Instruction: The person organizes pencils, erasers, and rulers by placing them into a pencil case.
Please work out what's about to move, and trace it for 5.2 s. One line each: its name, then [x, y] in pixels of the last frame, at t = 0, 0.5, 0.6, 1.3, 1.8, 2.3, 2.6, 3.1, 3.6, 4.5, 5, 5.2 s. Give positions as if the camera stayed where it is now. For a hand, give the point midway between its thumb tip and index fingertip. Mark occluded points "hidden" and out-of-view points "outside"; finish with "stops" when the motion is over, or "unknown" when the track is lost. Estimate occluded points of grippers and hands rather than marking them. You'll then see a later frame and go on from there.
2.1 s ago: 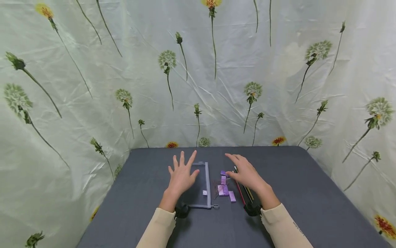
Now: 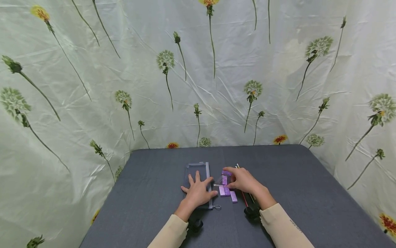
gray mesh pencil case: [200, 186] [198, 185] [198, 185] [199, 184] [203, 182] [206, 179] [207, 178] [210, 178] [209, 179] [207, 180] stops
small transparent ruler: [220, 183] [222, 180] [222, 180] [225, 178] [228, 177] [227, 175] [222, 174] [215, 174] [212, 175] [210, 177] [208, 178] [208, 179]
left hand: [213, 186] [209, 184] [208, 183] [199, 171] [201, 170] [201, 166] [202, 166] [203, 166] [200, 166] [197, 168] [198, 170] [197, 172]
right hand: [223, 180] [226, 180] [227, 179] [227, 176] [226, 174] [223, 166] [220, 165] [215, 168] stops

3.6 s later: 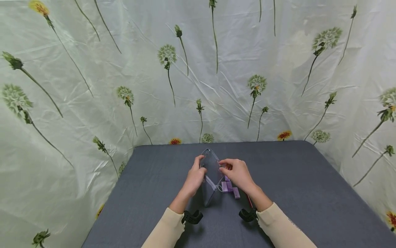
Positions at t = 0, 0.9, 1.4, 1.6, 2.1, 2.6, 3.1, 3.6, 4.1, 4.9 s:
small transparent ruler: [215, 172] [213, 174] [211, 175] [211, 176] [209, 181] [207, 180] [207, 179] stops
left hand: [203, 162] [200, 164] [201, 167] [200, 168] [200, 170] [199, 168] [198, 167] [197, 167] [196, 165] [195, 165]
right hand: [218, 167] [216, 166] [215, 167] [215, 166] [230, 160] [239, 163] [242, 167] [243, 171] stops

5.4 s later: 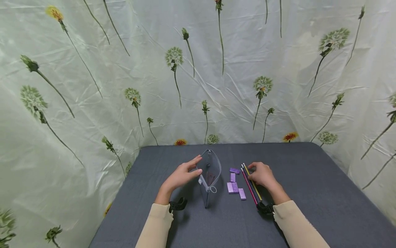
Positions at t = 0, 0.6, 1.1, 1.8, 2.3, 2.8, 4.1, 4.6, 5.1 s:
yellow pencil: [253, 182] [252, 183] [252, 177] [243, 170] [237, 171] [228, 171] [216, 170] stops
right hand: [247, 174] [246, 177] [246, 171] [237, 165] [230, 166] [220, 166] [209, 165] stops

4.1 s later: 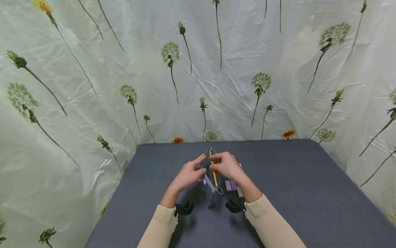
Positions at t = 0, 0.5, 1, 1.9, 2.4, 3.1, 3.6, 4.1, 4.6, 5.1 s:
right hand: [207, 164] [206, 165] [206, 166] [216, 157] [227, 157] [239, 164] [243, 172] [244, 178] stops

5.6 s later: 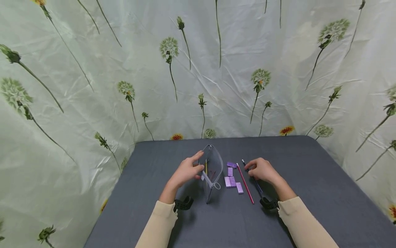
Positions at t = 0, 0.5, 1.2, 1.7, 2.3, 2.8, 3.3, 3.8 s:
dark blue pencil: [252, 177] [251, 172] [245, 168] [230, 165] [214, 162] [212, 165] stops
right hand: [247, 172] [247, 168] [240, 164] [224, 161] [210, 158] [206, 159] [207, 162] [206, 163]

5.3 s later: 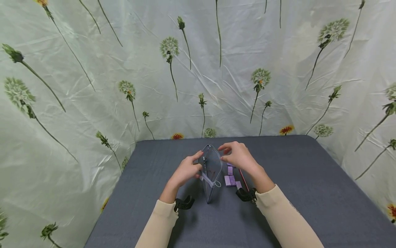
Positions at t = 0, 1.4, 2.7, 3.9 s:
right hand: [218, 155] [239, 177] [242, 177] [241, 171]

